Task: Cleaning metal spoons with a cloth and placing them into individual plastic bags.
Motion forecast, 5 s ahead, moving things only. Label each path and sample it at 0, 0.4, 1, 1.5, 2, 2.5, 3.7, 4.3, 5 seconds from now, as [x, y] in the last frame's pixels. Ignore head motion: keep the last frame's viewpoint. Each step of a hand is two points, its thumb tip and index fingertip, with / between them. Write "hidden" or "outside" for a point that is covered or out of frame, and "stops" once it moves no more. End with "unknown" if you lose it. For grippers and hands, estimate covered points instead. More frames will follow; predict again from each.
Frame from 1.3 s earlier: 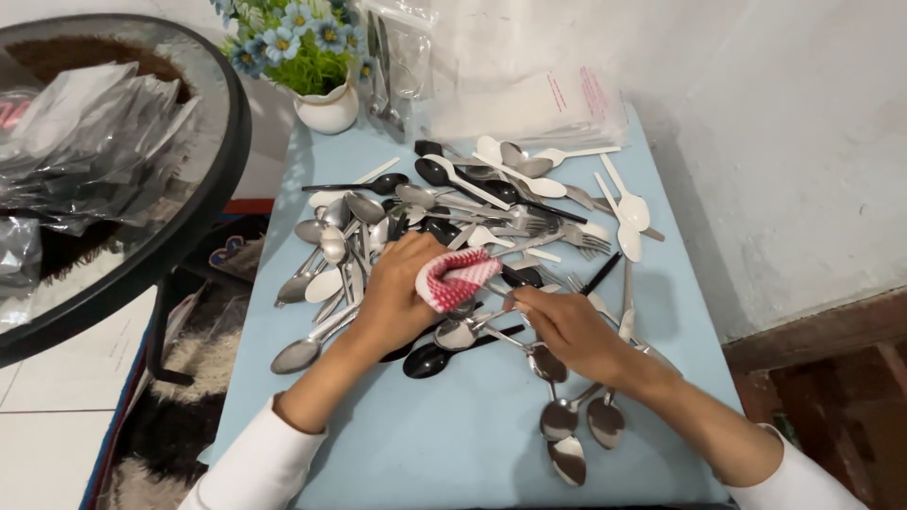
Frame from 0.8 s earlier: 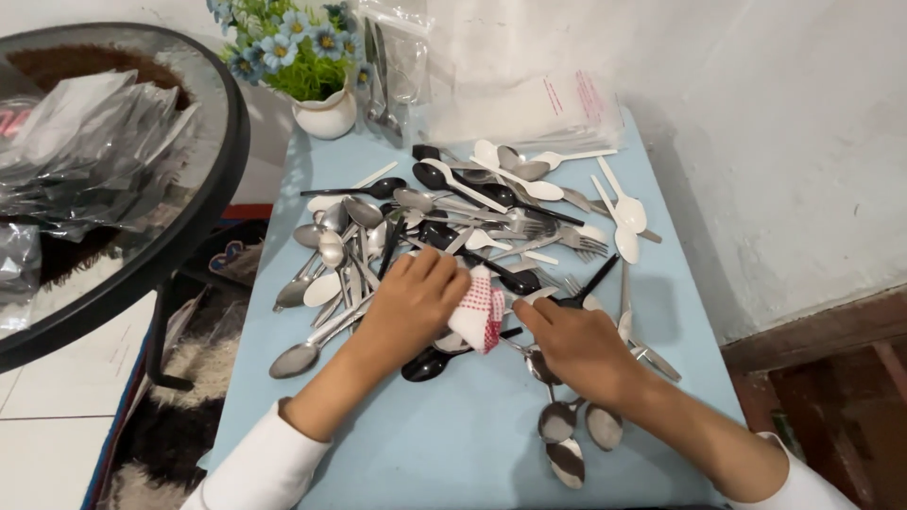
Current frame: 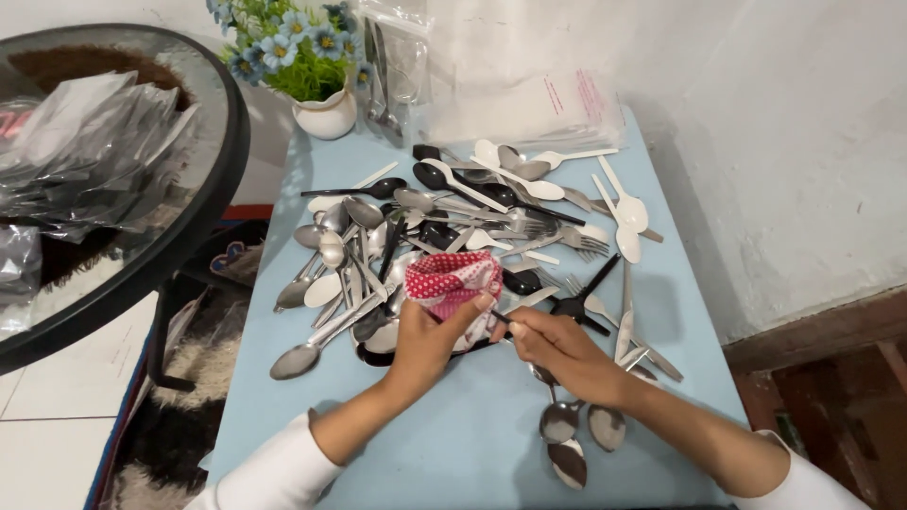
red and white checkered cloth: [453, 288] [425, 266] [452, 291] [474, 306] [528, 361] [490, 305] [473, 286] [481, 301] [475, 302]
metal spoon: [499, 316] [488, 302] [476, 298] [476, 271] [536, 311] [606, 245] [540, 292] [503, 316] [506, 323]
left hand: [494, 302]/[477, 276] [455, 258]/[452, 259] [496, 298]/[485, 284] [513, 321]/[506, 305] [537, 391]/[542, 364] [503, 319]/[504, 303] [463, 289]/[460, 245] [458, 324]/[482, 279] [490, 306]/[489, 289]
right hand: [522, 326]/[499, 345] [509, 314]/[511, 344] [501, 337]/[499, 361] [500, 354]/[526, 308] [539, 320]/[500, 314] [604, 249]/[576, 255] [535, 320]/[514, 294] [509, 320]/[500, 342] [517, 325]/[515, 348]

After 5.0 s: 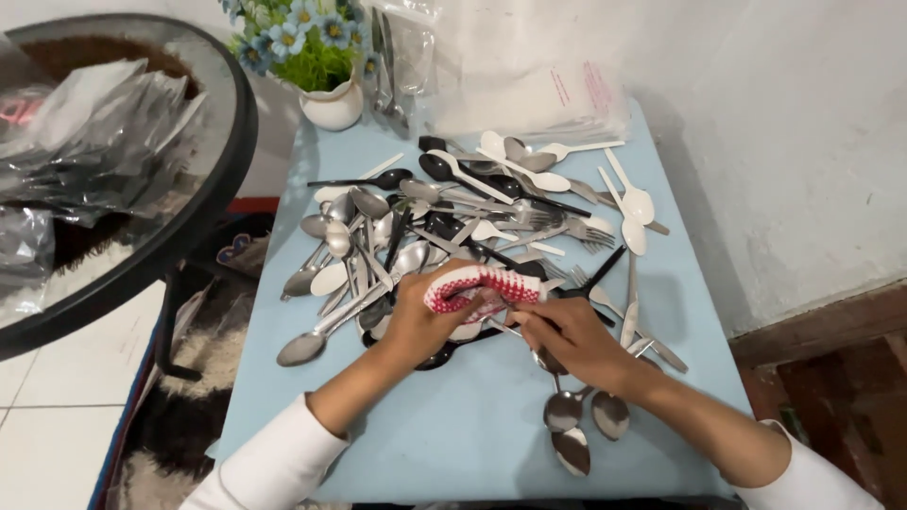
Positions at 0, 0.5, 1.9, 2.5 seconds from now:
red and white checkered cloth: [479, 290] [496, 314] [489, 281] [481, 295]
left hand: [494, 294]/[493, 278] [470, 301]/[485, 293] [524, 320]/[512, 284] [489, 319]/[494, 274]
right hand: [521, 313]/[519, 336] [525, 327]/[529, 340] [516, 317]/[522, 356] [531, 310]/[540, 329]

